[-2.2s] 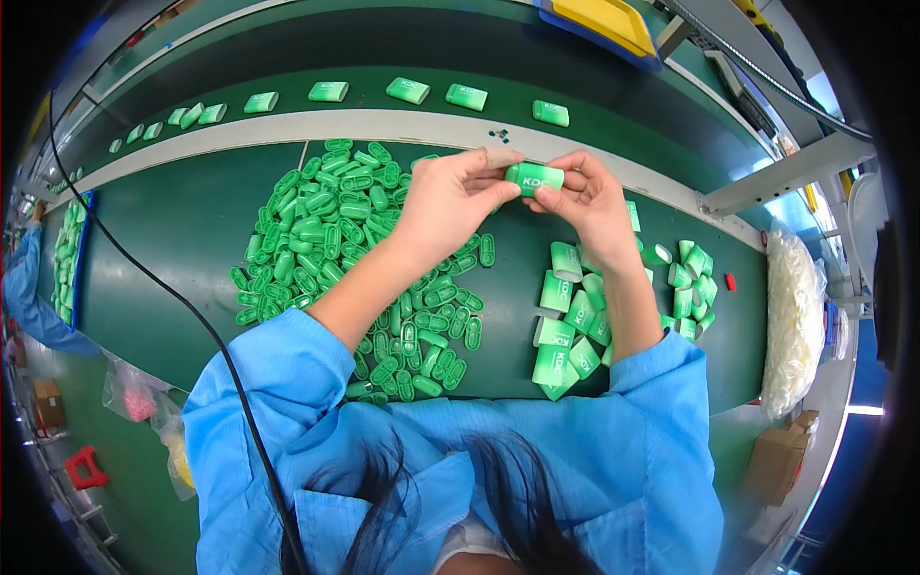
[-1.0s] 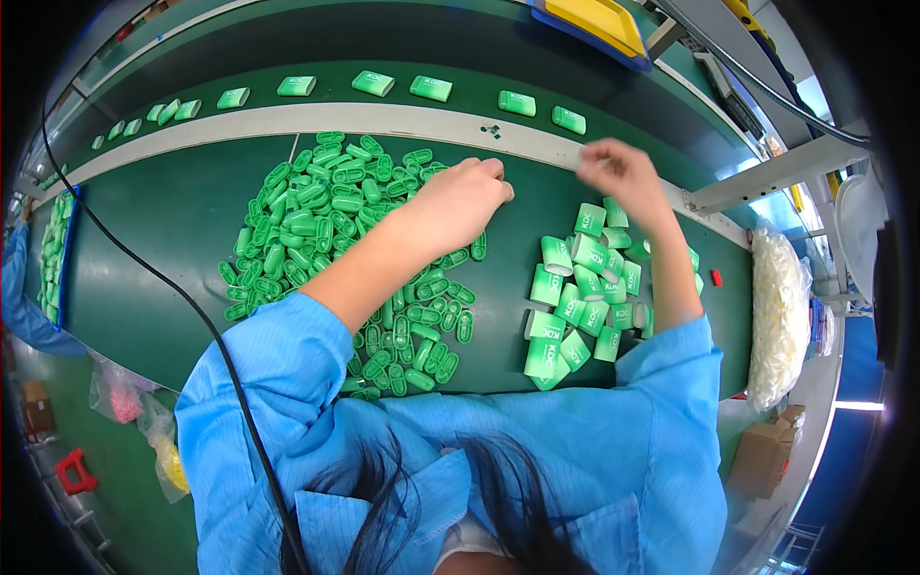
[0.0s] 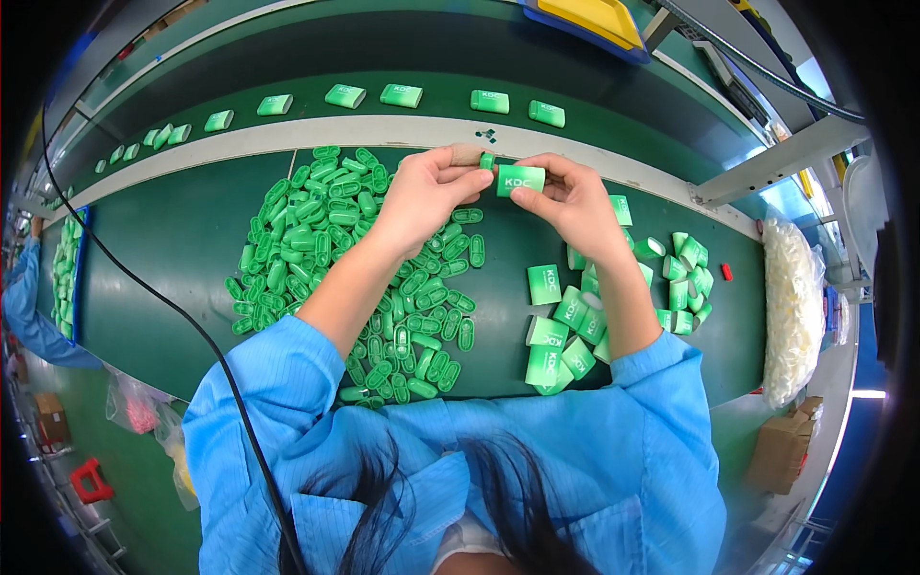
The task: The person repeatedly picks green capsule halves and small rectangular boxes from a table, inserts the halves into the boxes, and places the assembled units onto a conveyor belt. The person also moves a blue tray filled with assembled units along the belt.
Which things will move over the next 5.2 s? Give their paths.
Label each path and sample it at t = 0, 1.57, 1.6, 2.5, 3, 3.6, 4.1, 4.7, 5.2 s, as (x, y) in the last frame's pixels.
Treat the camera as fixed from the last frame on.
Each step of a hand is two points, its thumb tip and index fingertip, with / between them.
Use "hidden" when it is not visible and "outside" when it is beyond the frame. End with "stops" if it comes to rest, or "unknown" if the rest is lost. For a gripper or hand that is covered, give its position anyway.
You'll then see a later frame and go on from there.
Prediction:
green KDC box: (520, 181) (564, 122) (553, 117) stops
green KDC box: (543, 283) (543, 283) (543, 283) (519, 190) (524, 191) (580, 120) stops
green KDC box: hidden hidden hidden hidden hidden (592, 216) (593, 218) (524, 181) (528, 177)
green capsule half: hidden (487, 212) (486, 208) (493, 178) (494, 182) hidden hidden hidden hidden
green capsule half: hidden hidden hidden hidden hidden hidden (503, 213) (492, 182) (481, 167)
left hand: (490, 173)/(491, 155) (472, 218)/(478, 195) (474, 217)/(480, 194) (495, 191)/(494, 166) (493, 202)/(493, 164) (467, 257)/(493, 248) (498, 229)/(512, 204) (488, 183)/(491, 177) (481, 173)/(485, 154)
right hand: (517, 195)/(518, 173) (577, 140)/(594, 138) (570, 155)/(586, 161) (522, 197)/(514, 175) (524, 200)/(520, 172) (580, 119)/(585, 114) (592, 219)/(609, 208) (529, 183)/(525, 162) (529, 180)/(528, 161)

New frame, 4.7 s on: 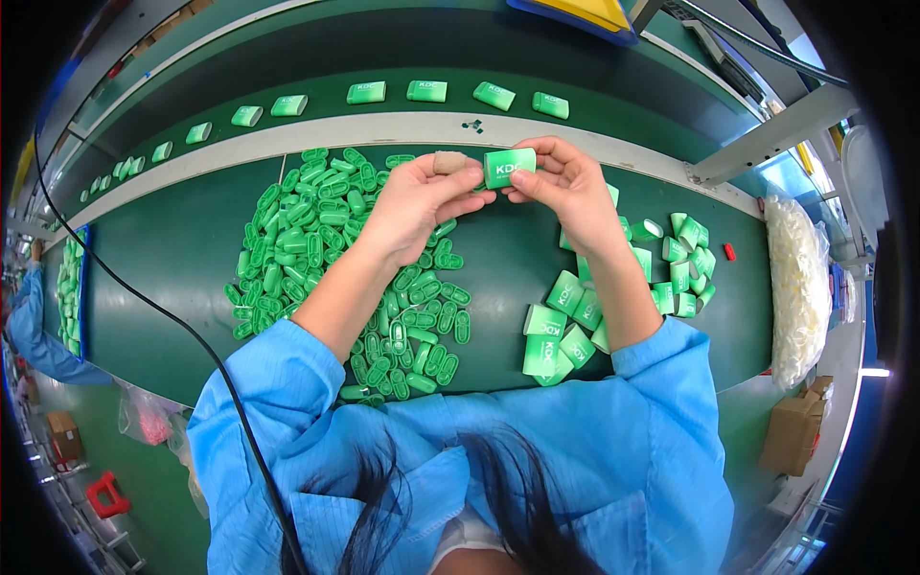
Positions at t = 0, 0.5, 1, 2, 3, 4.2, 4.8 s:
green KDC box: (509, 168) (515, 165) (502, 173) (500, 162) (484, 64) stops
green KDC box: hidden hidden hidden hidden hidden (525, 189) (514, 144)
green capsule half: (482, 172) (469, 158) (482, 171) hidden hidden hidden hidden
green capsule half: hidden hidden hidden hidden (448, 157) (468, 143) (486, 139)
left hand: (476, 174)/(480, 167) (469, 164)/(473, 145) (480, 183)/(479, 154) (485, 191)/(483, 137) (444, 167)/(446, 147) (470, 154)/(471, 143) (488, 151)/(497, 146)
right hand: (518, 171)/(513, 150) (518, 168)/(517, 150) (513, 186)/(518, 161) (519, 174)/(526, 157) (499, 286)/(500, 239) (507, 193)/(503, 172) (537, 144)/(534, 122)

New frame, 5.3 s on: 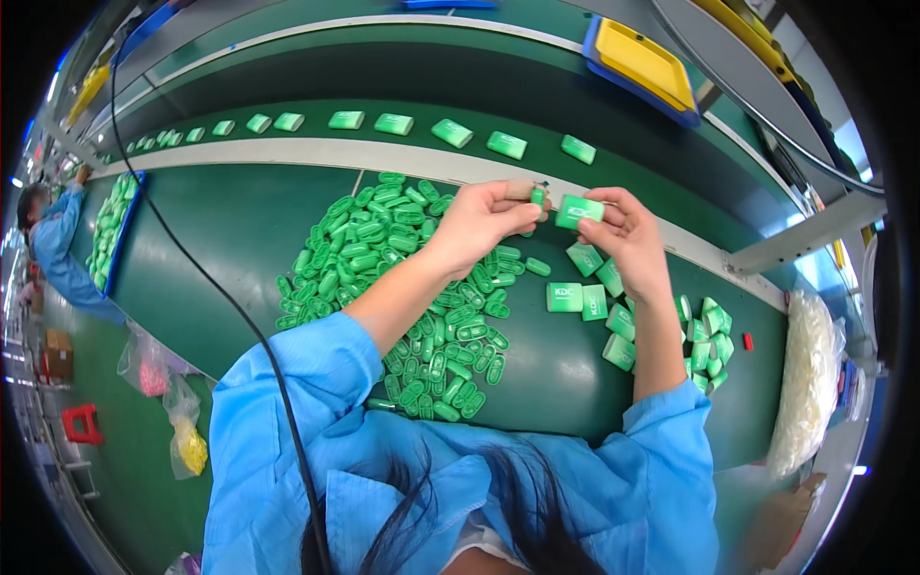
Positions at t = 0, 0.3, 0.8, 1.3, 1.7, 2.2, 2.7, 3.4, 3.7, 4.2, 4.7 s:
green KDC box: (579, 213) (572, 219) (576, 221) (573, 201) (602, 170) (575, 165) stops
green KDC box: (584, 257) (584, 257) (584, 257) (584, 257) (584, 257) (583, 222) (575, 204) (567, 219) (569, 219) (567, 215) (612, 169)
green capsule half: hidden hidden hidden hidden hidden (559, 243) (547, 204) (540, 210) (542, 211) hidden hidden
left hand: (539, 209)/(547, 196) (539, 222)/(540, 199) (542, 224)/(544, 193) (542, 218)/(548, 180) (510, 231)/(518, 219) (551, 257)/(553, 238) (544, 213)/(546, 198) (541, 223)/(542, 197) (544, 225)/(545, 196) (539, 225)/(548, 186) (527, 271)/(540, 248)
right hand: (582, 221)/(586, 197) (566, 231)/(567, 200) (569, 231)/(569, 203) (573, 211)/(578, 188) (620, 165)/(635, 141) (586, 233)/(591, 211) (575, 219)/(580, 193) (568, 229)/(566, 208) (570, 230)/(567, 206) (568, 230)/(574, 204) (617, 167)/(627, 161)

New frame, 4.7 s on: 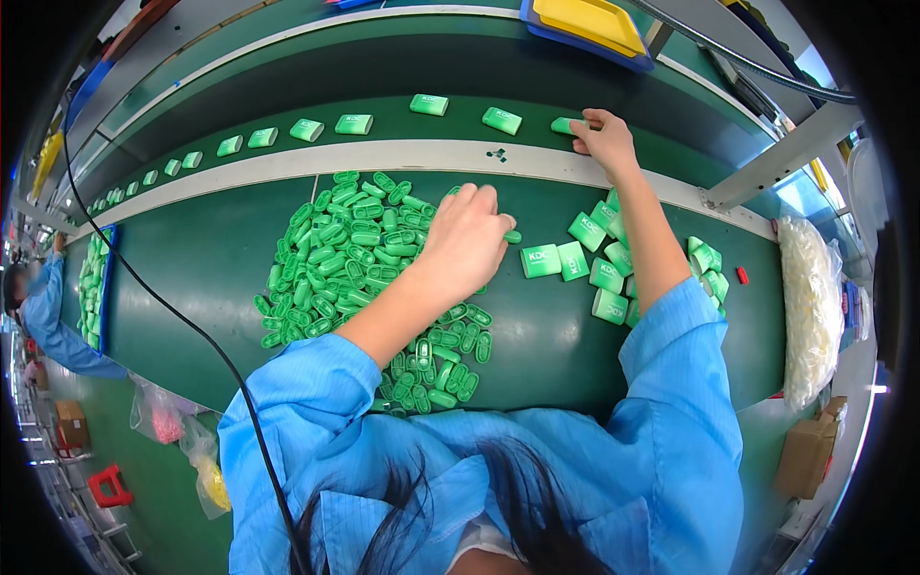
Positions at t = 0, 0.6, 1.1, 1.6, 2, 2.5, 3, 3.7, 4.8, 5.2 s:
green KDC box: (568, 126) (547, 129) stops
green KDC box: (540, 260) (541, 222) (530, 191) (529, 191) (538, 157) (575, 138) (551, 131) stops
green KDC box: (572, 260) (572, 260) (572, 260) (572, 260) (572, 260) (572, 260) (558, 190) (531, 185) (532, 187) (573, 136)
green capsule half: hidden hidden hidden hidden hidden (425, 181) (514, 187) (508, 179) hidden hidden
left hand: (498, 242)/(506, 217) (508, 193)/(509, 172) (503, 192)/(502, 177) (507, 202)/(504, 174) (493, 195)/(497, 158) (417, 194)/(420, 177) (518, 195)/(518, 169) (511, 194)/(509, 165) (510, 210)/(508, 167) (398, 172)/(427, 145)
right hand: (573, 124)/(582, 117) (538, 233)/(547, 213) (533, 196)/(526, 179) (532, 202)/(531, 179) (541, 164)/(543, 148) (582, 166)/(587, 151) (562, 192)/(562, 170) (537, 197)/(537, 174) (535, 201)/(544, 175) (576, 132)/(581, 125)

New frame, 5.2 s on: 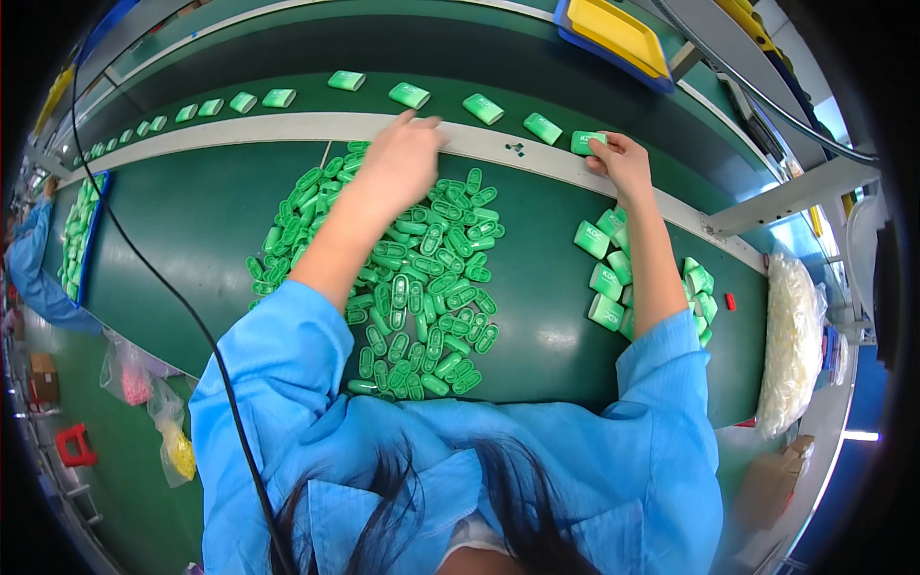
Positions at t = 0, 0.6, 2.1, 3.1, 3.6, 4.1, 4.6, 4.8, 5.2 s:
green KDC box: (588, 142) (524, 125) stops
green KDC box: (591, 239) (587, 235) (552, 193) (550, 186) (577, 136) stops
green KDC box: hidden hidden hidden hidden (606, 233) (599, 231) (561, 184) (565, 175) (558, 187)
green capsule half: hidden (498, 174) (523, 178) (530, 182) hidden hidden hidden hidden hidden
left hand: (412, 151)/(445, 128) (486, 183)/(500, 162) (519, 189)/(515, 171) (520, 197)/(530, 164) (484, 193)/(484, 180) (540, 191)/(527, 180) (520, 180)/(523, 176) (520, 177)/(525, 174) (522, 186)/(522, 170)
right hand: (592, 139)/(596, 133) (583, 238)/(589, 214) (545, 199)/(542, 181) (547, 199)/(553, 173) (590, 140)/(599, 131) (595, 247)/(606, 218) (548, 188)/(554, 172) (557, 183)/(565, 162) (550, 192)/(551, 171)

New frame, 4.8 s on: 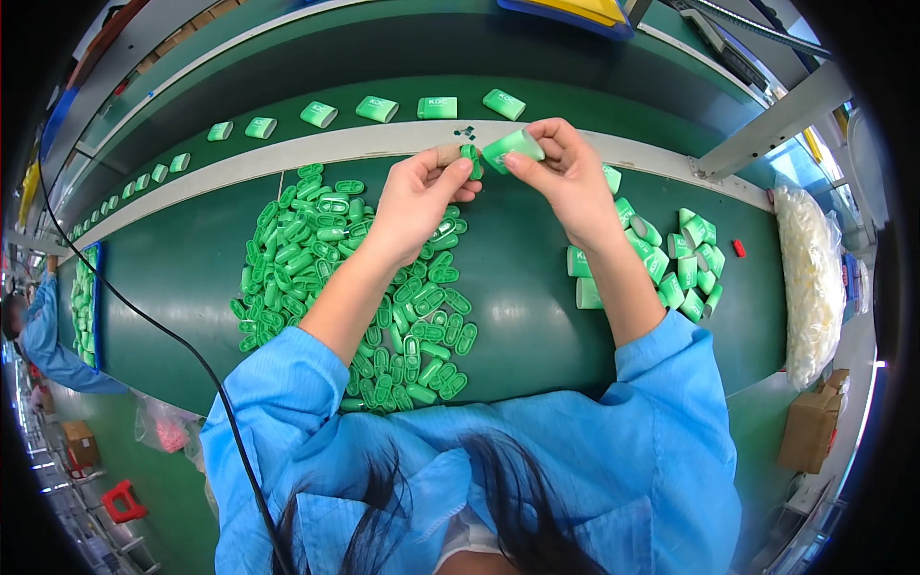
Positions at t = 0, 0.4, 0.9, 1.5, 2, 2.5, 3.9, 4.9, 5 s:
green KDC box: (513, 149) (505, 164) (491, 171) (451, 175) (495, 109) (466, 103) stops
green KDC box: (611, 178) (611, 178) (611, 178) (611, 178) (608, 176) (606, 174) (506, 159) (495, 159) (494, 157)
green capsule half: hidden hidden hidden (427, 176) (427, 176) (461, 165) (467, 158) stops
left hand: (469, 163)/(478, 157) (475, 171)/(474, 154) (479, 183)/(477, 161) (476, 187)/(470, 142) (425, 152)/(427, 126) (455, 171)/(456, 161) (479, 172)/(481, 158) (474, 180)/(467, 136) (475, 179)/(467, 133)
right hand: (510, 159)/(516, 134) (506, 171)/(505, 147) (512, 181)/(509, 152) (500, 180)/(505, 154) (532, 108)/(538, 95) (608, 168)/(610, 150) (507, 171)/(505, 152) (496, 171)/(503, 149) (496, 168)/(502, 147)

